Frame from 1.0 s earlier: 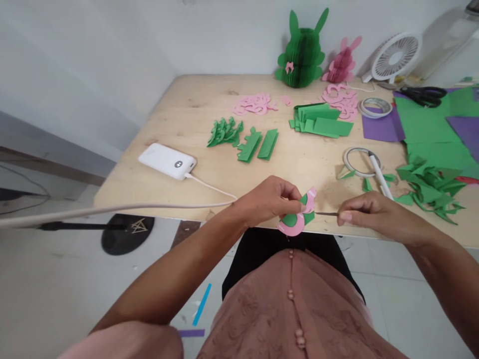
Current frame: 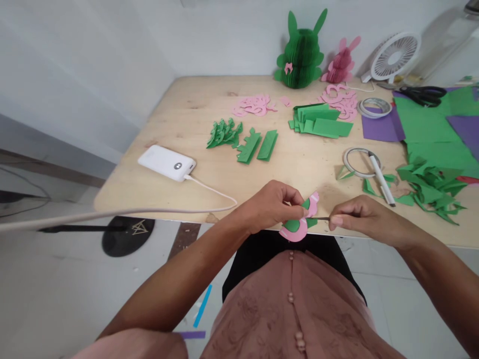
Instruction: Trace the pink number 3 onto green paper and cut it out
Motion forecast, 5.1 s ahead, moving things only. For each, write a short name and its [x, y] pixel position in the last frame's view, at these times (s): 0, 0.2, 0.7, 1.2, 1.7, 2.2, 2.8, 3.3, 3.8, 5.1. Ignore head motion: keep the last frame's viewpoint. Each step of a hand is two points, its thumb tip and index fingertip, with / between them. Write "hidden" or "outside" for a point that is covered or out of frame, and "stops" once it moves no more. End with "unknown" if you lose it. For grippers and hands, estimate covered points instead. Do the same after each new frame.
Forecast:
pink number 3 with green paper piece: [299, 218] [299, 219] [299, 218] [300, 217] [302, 217] [302, 217] [302, 217] [303, 218] [303, 217] [303, 209]
thin dark pen: [325, 218] [326, 219] [326, 218] [328, 217] [329, 217] [328, 217] [328, 217] [328, 218] [328, 218] [330, 209]
left hand: [309, 215]/[304, 218] [308, 216]/[304, 219] [307, 217]/[304, 218] [308, 216]/[304, 216] [310, 217]/[304, 216] [311, 216]/[303, 215] [310, 216]/[305, 217] [312, 218]/[305, 217] [314, 216]/[305, 217] [312, 204]/[300, 210]
right hand: [328, 220]/[336, 237] [328, 220]/[336, 237] [327, 221]/[340, 236] [328, 222]/[341, 236] [330, 220]/[337, 236] [330, 217]/[335, 235] [329, 218]/[334, 236] [330, 218]/[334, 237] [330, 218]/[335, 237] [310, 213]/[309, 215]

